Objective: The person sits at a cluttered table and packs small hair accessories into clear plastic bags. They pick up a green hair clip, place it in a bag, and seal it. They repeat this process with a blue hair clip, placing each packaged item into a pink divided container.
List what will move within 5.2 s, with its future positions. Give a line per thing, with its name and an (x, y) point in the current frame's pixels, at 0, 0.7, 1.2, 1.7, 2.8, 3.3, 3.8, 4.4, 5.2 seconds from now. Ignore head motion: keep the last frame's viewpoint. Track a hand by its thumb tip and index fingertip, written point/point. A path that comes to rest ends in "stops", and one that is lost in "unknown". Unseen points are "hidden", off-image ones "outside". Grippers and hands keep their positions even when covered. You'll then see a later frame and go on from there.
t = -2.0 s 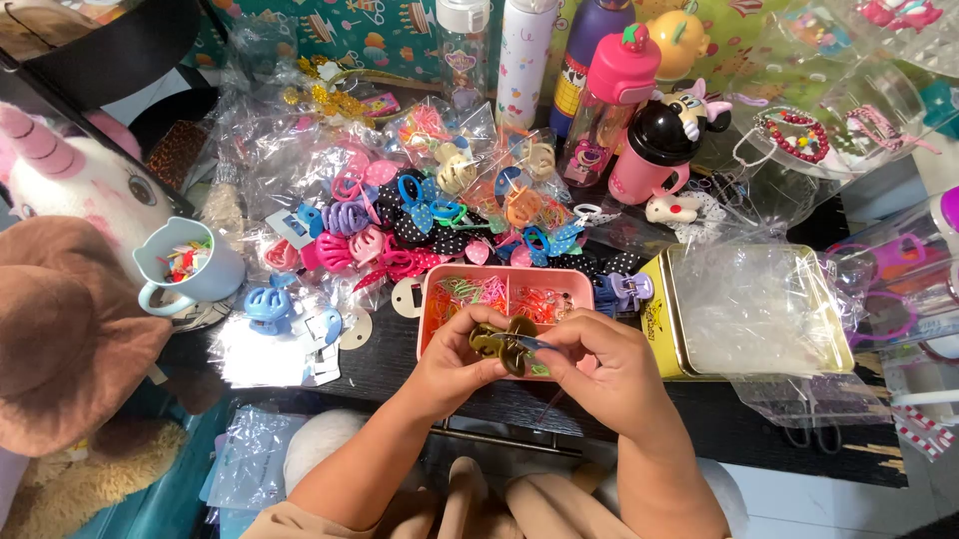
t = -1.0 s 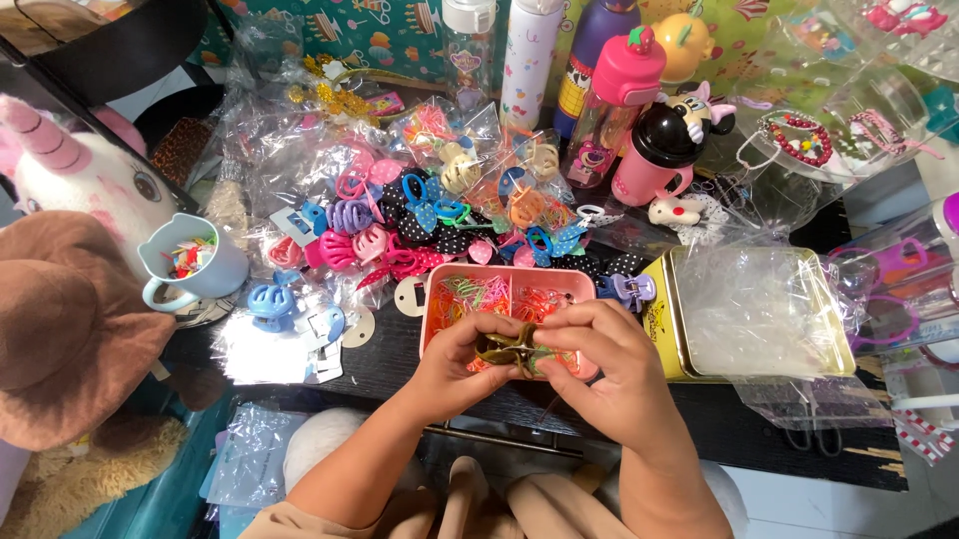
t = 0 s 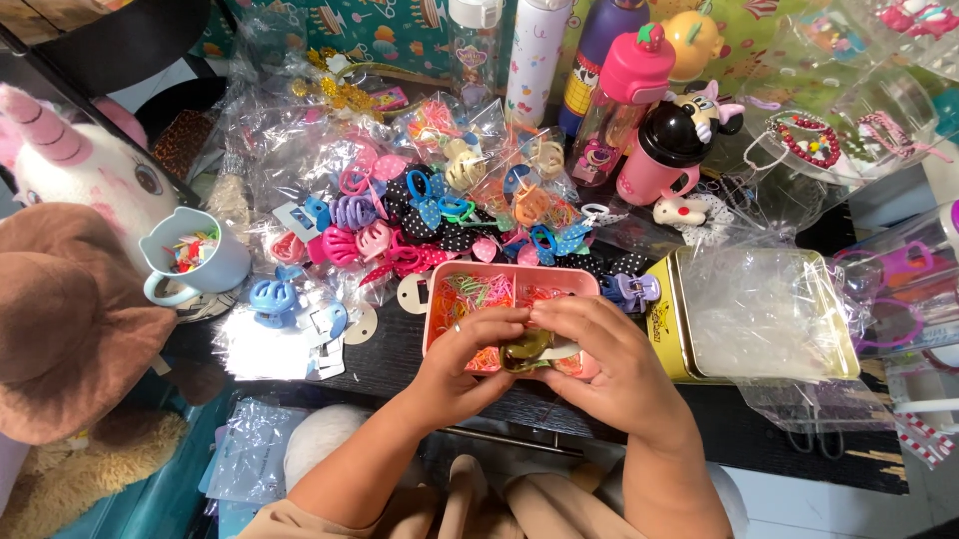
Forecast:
left hand: (526, 366)/(524, 331) (516, 354)/(526, 334) (512, 355)/(525, 337) (519, 360)/(528, 339) (515, 361)/(526, 343) (518, 359)/(519, 306) (512, 356)/(512, 305) (520, 364)/(517, 305) (509, 347)/(510, 312)
right hand: (535, 371)/(531, 317) (547, 352)/(553, 357) (548, 343)/(554, 356) (546, 351)/(556, 359) (542, 354)/(552, 365) (558, 333)/(559, 335) (557, 328)/(556, 332) (554, 331)/(553, 335) (555, 329)/(555, 321)

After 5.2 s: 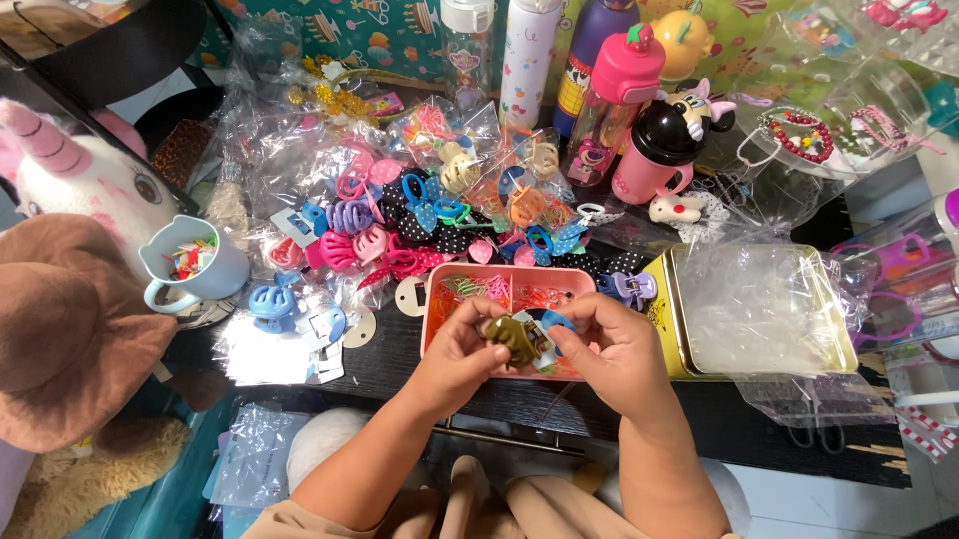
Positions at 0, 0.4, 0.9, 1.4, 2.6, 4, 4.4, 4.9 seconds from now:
olive green hair claw clip on a blue card: (521, 338) (509, 322) (519, 315) (517, 333) (535, 356) (553, 368) (542, 367) (541, 361)
left hand: (506, 349)/(506, 314) (509, 346)/(496, 313) (527, 346)/(501, 315) (497, 314)/(487, 319) (525, 344)/(515, 345) (552, 405)/(558, 335) (548, 358)/(544, 353) (548, 353)/(544, 353)
right hand: (549, 330)/(550, 322) (564, 319)/(558, 294) (522, 339)/(519, 312) (522, 348)/(516, 322) (496, 371)/(526, 316) (598, 332)/(571, 336) (578, 335)/(556, 339) (571, 337)/(556, 334)

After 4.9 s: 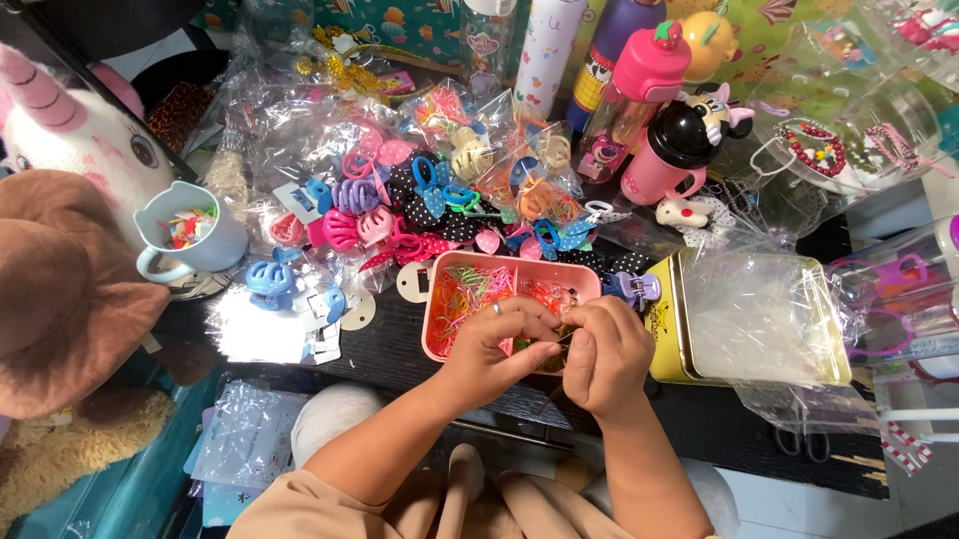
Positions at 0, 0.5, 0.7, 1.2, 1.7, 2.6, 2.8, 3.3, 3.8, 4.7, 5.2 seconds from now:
olive green hair claw clip on a blue card: (550, 353) (555, 341) (556, 344) (563, 344) (561, 342) (612, 254) stops
small clear plastic bag: hidden hidden hidden hidden hidden hidden hidden hidden hidden (300, 117) (270, 89)
left hand: (557, 345)/(553, 345) (541, 327)/(539, 329) (541, 328)/(541, 324) (563, 365)/(563, 309) (562, 359)/(561, 305) (513, 305)/(507, 250) (510, 305)/(507, 254) (536, 329)/(540, 291) (580, 374)/(588, 350) (325, 150)/(314, 159) (261, 115)/(267, 98)
right hand: (584, 331)/(566, 327) (596, 327)/(577, 289) (579, 323)/(576, 312) (577, 330)/(574, 327) (583, 321)/(579, 323) (640, 236)/(639, 225) (629, 225)/(629, 217) (624, 264)/(629, 260) (673, 334)/(675, 326) (477, 286)/(482, 261) (479, 286)/(476, 260)

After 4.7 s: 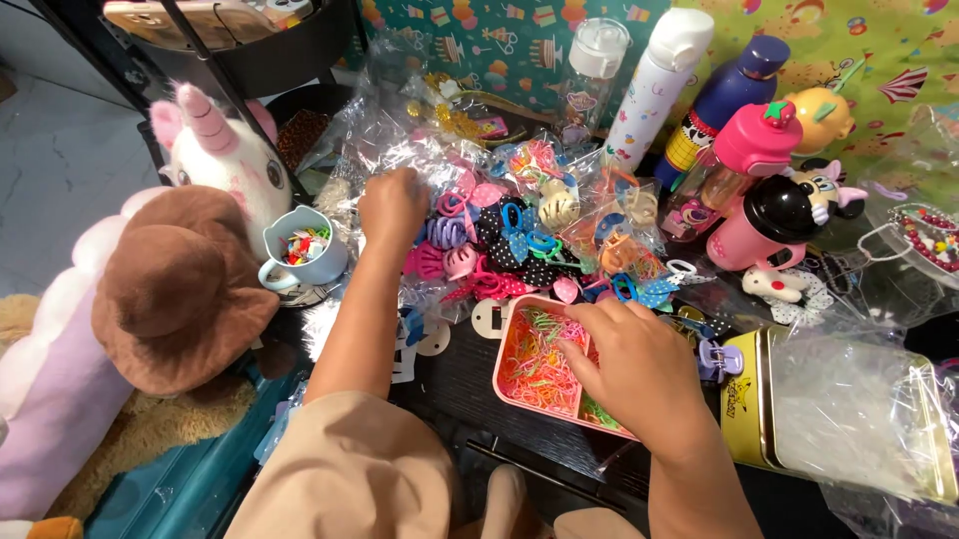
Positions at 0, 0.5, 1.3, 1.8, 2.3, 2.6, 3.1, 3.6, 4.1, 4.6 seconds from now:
small clear plastic bag: (408, 159) (395, 140) (631, 406) (673, 452) (742, 453) (724, 435) (686, 421) (707, 431) (698, 458) (704, 460)
left hand: (424, 189)/(413, 197) (382, 162)/(390, 148) (561, 382)/(578, 364) (665, 424)/(661, 412) (709, 442)/(698, 434) (684, 429)/(679, 427) (689, 413)/(675, 419) (732, 490)/(734, 431) (682, 415)/(693, 403) (664, 455)/(706, 413)
right hand: (561, 344)/(567, 319) (564, 345)/(563, 318) (691, 354)/(692, 343) (754, 407)/(762, 396) outside/(828, 461) (768, 492)/(761, 445) (713, 408)/(734, 380) (748, 395)/(751, 390) (706, 426)/(715, 422) (690, 467)/(670, 449)

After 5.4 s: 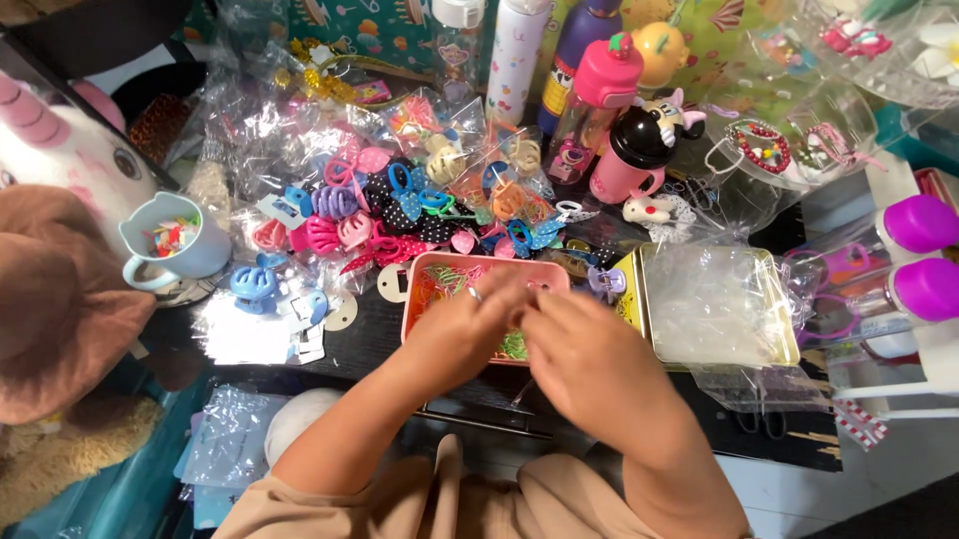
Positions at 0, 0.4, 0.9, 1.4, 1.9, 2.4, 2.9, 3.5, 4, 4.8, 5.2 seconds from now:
olive green hair claw clip on a blue card: (578, 250) (578, 250) (580, 248) (635, 231) (557, 289) (555, 287) (546, 302) (553, 311) (561, 308) (551, 323) (522, 352)
small clear plastic bag: (517, 344) (486, 300) (478, 299) (492, 314) (520, 346) (527, 367) (527, 378) (533, 384) (543, 371) (530, 364) (516, 381)
left hand: (505, 321)/(527, 287) (456, 271)/(474, 249) (454, 268)/(467, 249) (467, 282)/(482, 258) (498, 318)/(519, 306) (490, 323)/(511, 326) (508, 325)/(512, 327) (513, 326)/(519, 328) (511, 300)/(505, 330) (497, 307)/(503, 295) (506, 314)/(509, 296)
right hand: (526, 337)/(515, 317) (589, 263)/(606, 243) (595, 238)/(604, 250) (684, 227)/(694, 201) (605, 259)/(611, 254) (590, 275)/(595, 279) (578, 286)/(578, 285) (590, 295)/(589, 293) (612, 291)/(616, 289) (616, 305)/(628, 311) (576, 334)/(584, 332)

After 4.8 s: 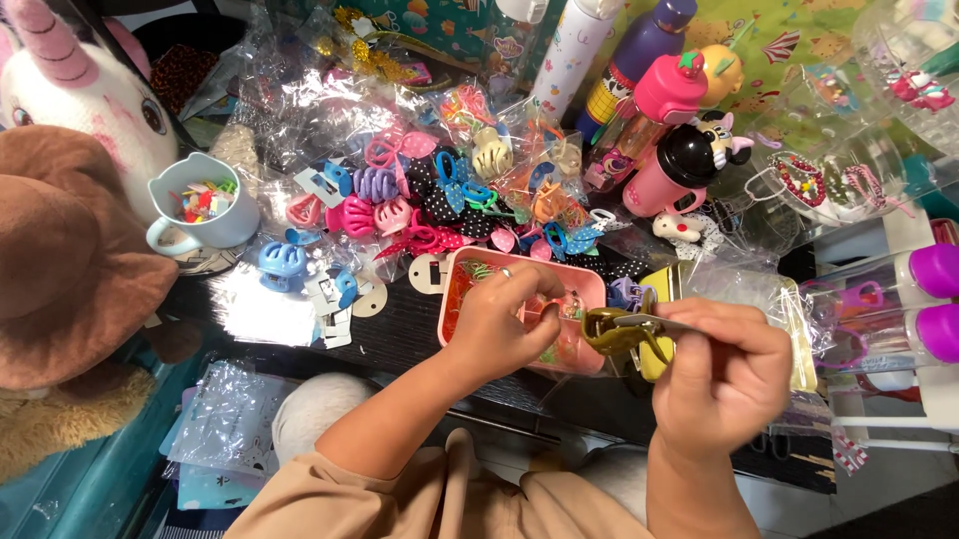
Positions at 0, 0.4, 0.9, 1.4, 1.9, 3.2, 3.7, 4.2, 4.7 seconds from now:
olive green hair claw clip on a blue card: (620, 334) (589, 361) (595, 356) (596, 327) (594, 322) (597, 326) (598, 317) (588, 315) (573, 317)
small clear plastic bag: (577, 371) (568, 388) (568, 386) (564, 376) (561, 372) (576, 368) (558, 366) (554, 359) (543, 362)
left hand: (545, 310)/(555, 299) (561, 319)/(568, 302) (546, 319)/(572, 295) (555, 328)/(575, 296) (568, 330)/(572, 289) (561, 312)/(576, 312) (551, 327)/(560, 333) (562, 302)/(563, 296) (539, 300)/(569, 290)
right hand: (694, 323)/(707, 330) (650, 348)/(658, 347) (652, 347)/(652, 344) (636, 343)/(644, 338) (613, 343)/(620, 339) (633, 318)/(635, 326) (616, 315)/(615, 321) (589, 331)/(590, 330) (570, 337)/(570, 337)

